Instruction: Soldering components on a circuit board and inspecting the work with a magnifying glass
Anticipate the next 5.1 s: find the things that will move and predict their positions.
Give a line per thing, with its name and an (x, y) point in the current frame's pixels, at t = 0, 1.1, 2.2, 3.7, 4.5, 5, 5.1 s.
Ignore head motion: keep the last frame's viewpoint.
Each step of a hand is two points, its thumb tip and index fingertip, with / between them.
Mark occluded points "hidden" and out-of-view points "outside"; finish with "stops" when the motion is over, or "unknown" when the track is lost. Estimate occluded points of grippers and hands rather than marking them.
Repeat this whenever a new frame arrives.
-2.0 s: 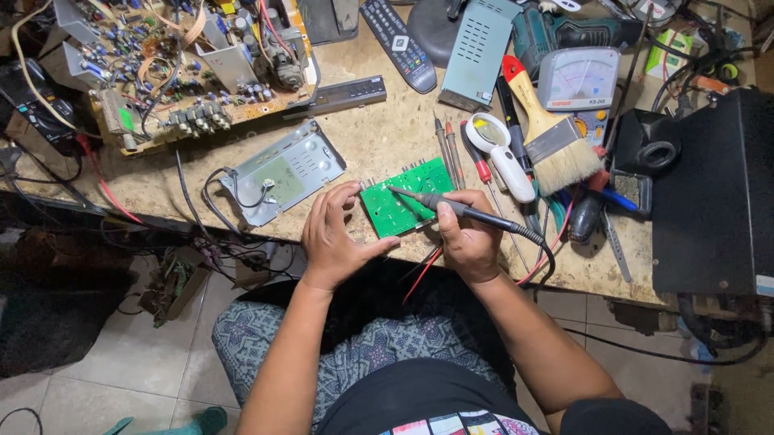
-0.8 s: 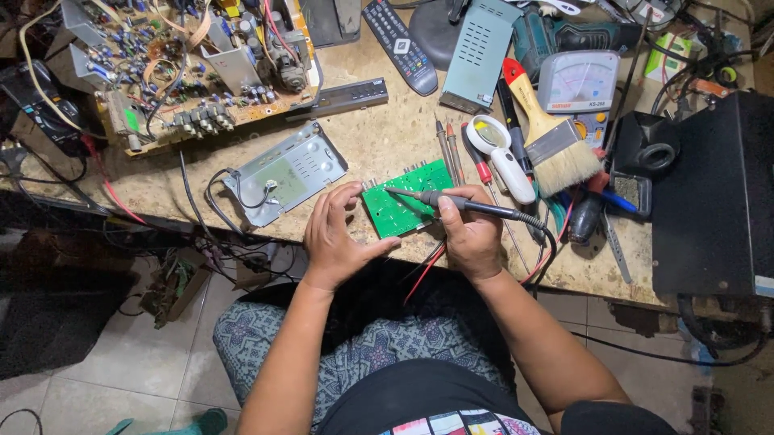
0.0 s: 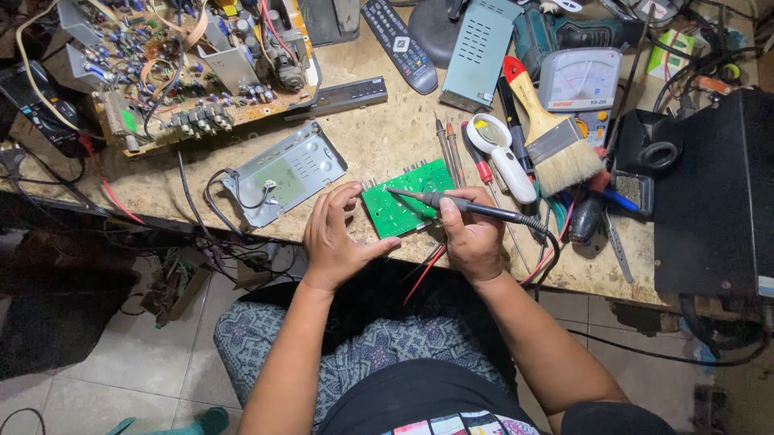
green circuit board: (409, 199) (409, 199) (409, 199) (416, 165) (417, 171) (422, 207) (424, 206)
soldering iron: (456, 203) (453, 204) (453, 204) (518, 216) (528, 213) (490, 203) (484, 203)
left hand: (401, 239)/(358, 189) (400, 239)/(359, 189) (400, 239)/(359, 189) (379, 153)/(357, 164) (382, 190)/(382, 184) (390, 233)/(390, 233) (391, 230)/(391, 230)
right hand: (447, 197)/(451, 192) (442, 200)/(445, 195) (443, 201)/(445, 195) (514, 219)/(524, 205) (523, 218)/(532, 204) (478, 200)/(487, 191) (475, 197)/(483, 185)

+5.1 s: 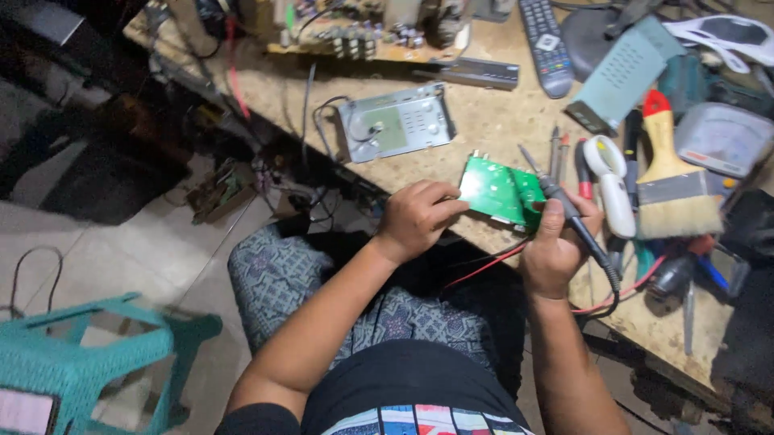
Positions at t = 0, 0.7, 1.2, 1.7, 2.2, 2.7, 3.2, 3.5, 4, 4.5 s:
green circuit board: (503, 193) (481, 193) (478, 194) (481, 193) (486, 195) (478, 202) (485, 193) stops
soldering iron: (565, 208) (531, 207) (532, 206) (547, 210) (540, 209) (544, 212) stops
left hand: (463, 205)/(463, 206) (448, 218)/(443, 168) (446, 221)/(442, 170) (447, 228)/(449, 152) (450, 222)/(455, 144) (451, 232)/(449, 144) (463, 224)/(456, 143) (461, 223)/(449, 133) (455, 223)/(447, 133) (454, 220)/(444, 133)
right hand: (558, 199)/(569, 191) (524, 203)/(533, 195) (526, 204)/(538, 195) (535, 201)/(548, 193) (531, 194)/(531, 194) (528, 204)/(523, 196) (537, 200)/(528, 197) (540, 203)/(532, 199) stops

